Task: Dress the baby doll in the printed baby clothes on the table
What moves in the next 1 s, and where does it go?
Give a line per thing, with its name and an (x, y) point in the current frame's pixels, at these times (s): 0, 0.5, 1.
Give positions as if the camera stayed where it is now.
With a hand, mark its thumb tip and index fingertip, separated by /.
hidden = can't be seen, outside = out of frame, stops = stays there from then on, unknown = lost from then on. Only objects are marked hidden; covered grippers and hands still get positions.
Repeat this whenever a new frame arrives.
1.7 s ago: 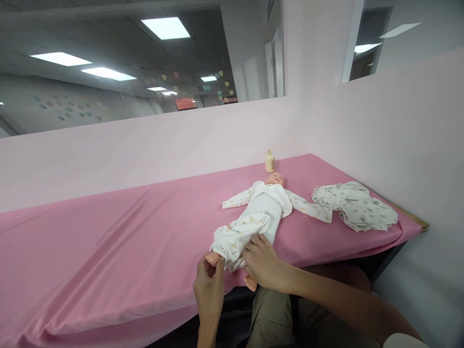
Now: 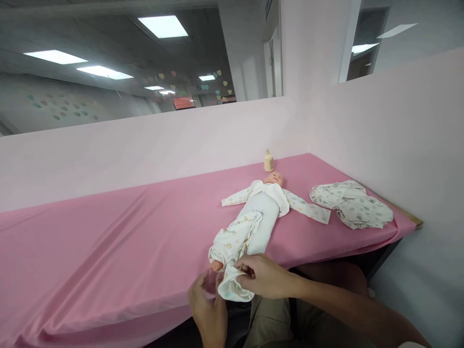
white baby pants with yellow print: (234, 247) (231, 253) (239, 234)
left hand: (221, 276)/(214, 276) (215, 287)/(210, 283) (240, 236)/(237, 224)
right hand: (241, 279)/(238, 278) (258, 224)/(258, 220) (242, 218)/(248, 220)

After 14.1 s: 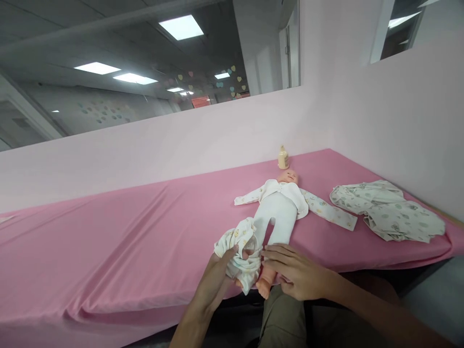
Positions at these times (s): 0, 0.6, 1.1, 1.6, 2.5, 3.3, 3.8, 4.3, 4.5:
white baby pants with yellow print: (239, 251) (248, 258) (253, 275) (259, 271) (259, 267) (264, 267) (271, 263) (270, 269) (272, 272)
left hand: (242, 244)/(245, 255) (260, 259)/(261, 258) (257, 264)/(256, 245) (260, 265)/(259, 244) (269, 267)/(268, 243) (281, 271)/(279, 250) (290, 278)/(290, 276) (299, 287)/(295, 280) (301, 291)/(298, 286)
right hand: (280, 279)/(260, 266) (277, 273)/(268, 262) (275, 254)/(265, 242) (284, 265)/(265, 262) unknown

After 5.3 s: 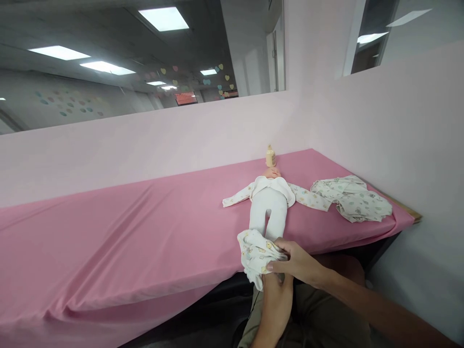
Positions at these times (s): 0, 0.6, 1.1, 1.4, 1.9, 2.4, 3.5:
white baby pants with yellow print: (258, 253) (261, 254) (262, 250) (264, 246) (268, 242) (268, 244) (270, 253)
left hand: (290, 263)/(286, 250) (284, 266)/(280, 262) unknown
right hand: (269, 267)/(273, 261) (280, 252)/(282, 253) (279, 237)/(282, 241) (285, 229)/(280, 226) (296, 241)/(284, 232) (289, 234)/(294, 237) (264, 221)/(266, 225)

